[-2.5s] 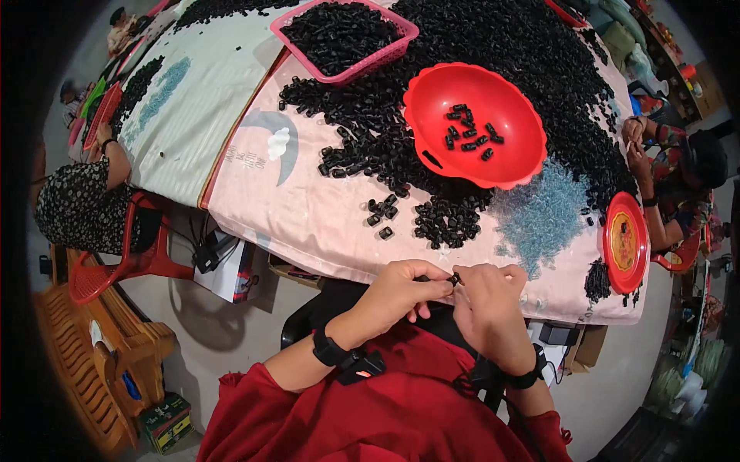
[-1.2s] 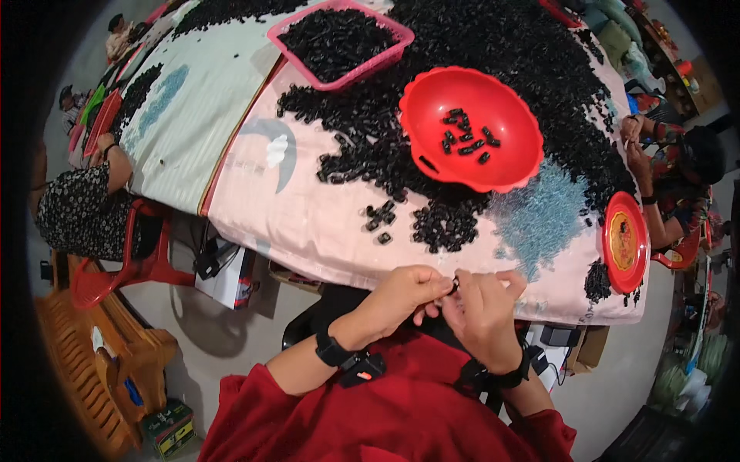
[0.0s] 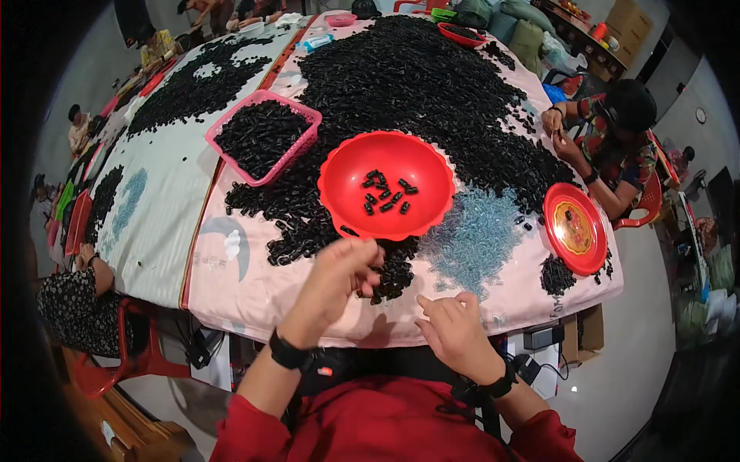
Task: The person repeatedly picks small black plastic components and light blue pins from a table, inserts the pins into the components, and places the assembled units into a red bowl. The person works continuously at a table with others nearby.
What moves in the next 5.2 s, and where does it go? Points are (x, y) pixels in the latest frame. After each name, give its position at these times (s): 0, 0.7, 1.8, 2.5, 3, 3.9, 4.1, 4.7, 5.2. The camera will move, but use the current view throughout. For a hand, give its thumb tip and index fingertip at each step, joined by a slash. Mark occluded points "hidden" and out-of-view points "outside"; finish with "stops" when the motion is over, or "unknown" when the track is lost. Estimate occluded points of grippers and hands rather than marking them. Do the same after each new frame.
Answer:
small black plastic component: hidden hidden hidden hidden hidden (336, 296) (336, 297) (378, 314) (384, 317)
left hand: (366, 242)/(375, 252) (441, 346)/(443, 320) (408, 310)/(406, 294) (306, 223)/(296, 212) (331, 246)/(327, 235) (338, 302)/(329, 296) (337, 302)/(328, 295) (376, 318)/(378, 316) (379, 316)/(395, 314)
right hand: (422, 325)/(421, 299) (459, 241)/(450, 237) (451, 268)/(437, 260) (351, 374)/(344, 363) (356, 367)/(351, 363) (448, 294)/(450, 292) (441, 298)/(444, 295) (441, 303)/(438, 294) (410, 316)/(407, 307)

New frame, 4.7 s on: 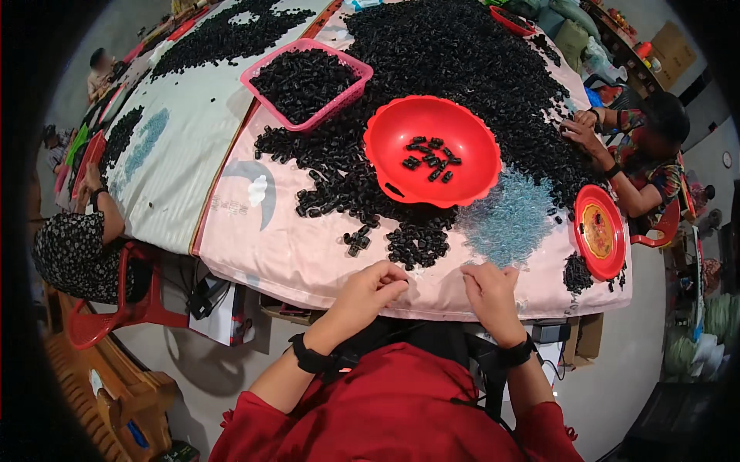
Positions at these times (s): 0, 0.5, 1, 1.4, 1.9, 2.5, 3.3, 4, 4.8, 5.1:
small black plastic component: (406, 282) (412, 286) (414, 288) (412, 288) (413, 291) (412, 292) (413, 293) (422, 292) (432, 297) (431, 297)
light blue pin: hidden (435, 285) (418, 285) hidden hidden hidden hidden hidden hidden hidden
left hand: (404, 285)/(405, 284) (409, 284)/(424, 284) (408, 286)/(419, 287) (407, 285)/(417, 288) (407, 290)/(419, 291) (409, 291)/(418, 292) (409, 292)/(419, 293) (417, 291)/(429, 290) (422, 299)/(435, 296) (423, 299)/(433, 296)
right hand: (468, 280)/(467, 271) (440, 289)/(439, 278) (421, 293)/(417, 282) (419, 296)/(411, 279) (454, 270)/(438, 241) (455, 255)/(443, 239) (446, 288)/(446, 278) (452, 288)/(452, 279) (448, 293)/(443, 282) (445, 294)/(440, 282)

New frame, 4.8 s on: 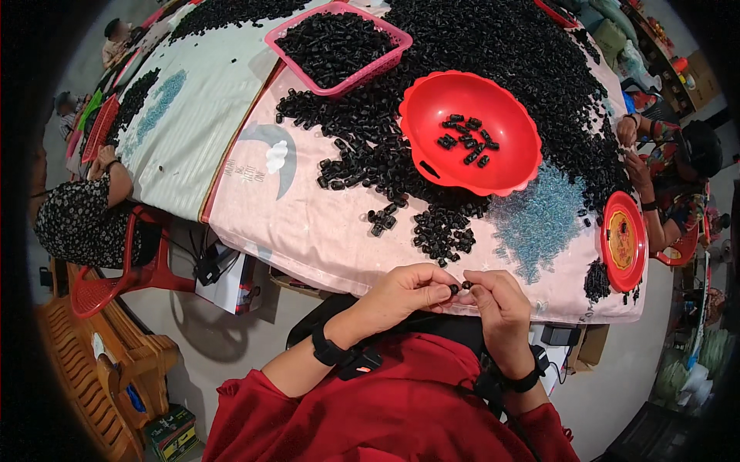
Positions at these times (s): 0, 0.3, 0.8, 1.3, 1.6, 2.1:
right hand: (473, 288)/(469, 275) (469, 288)/(466, 275) (462, 291)/(460, 277) (463, 292)/(462, 277) (447, 301)/(458, 276) (447, 301)/(458, 277)

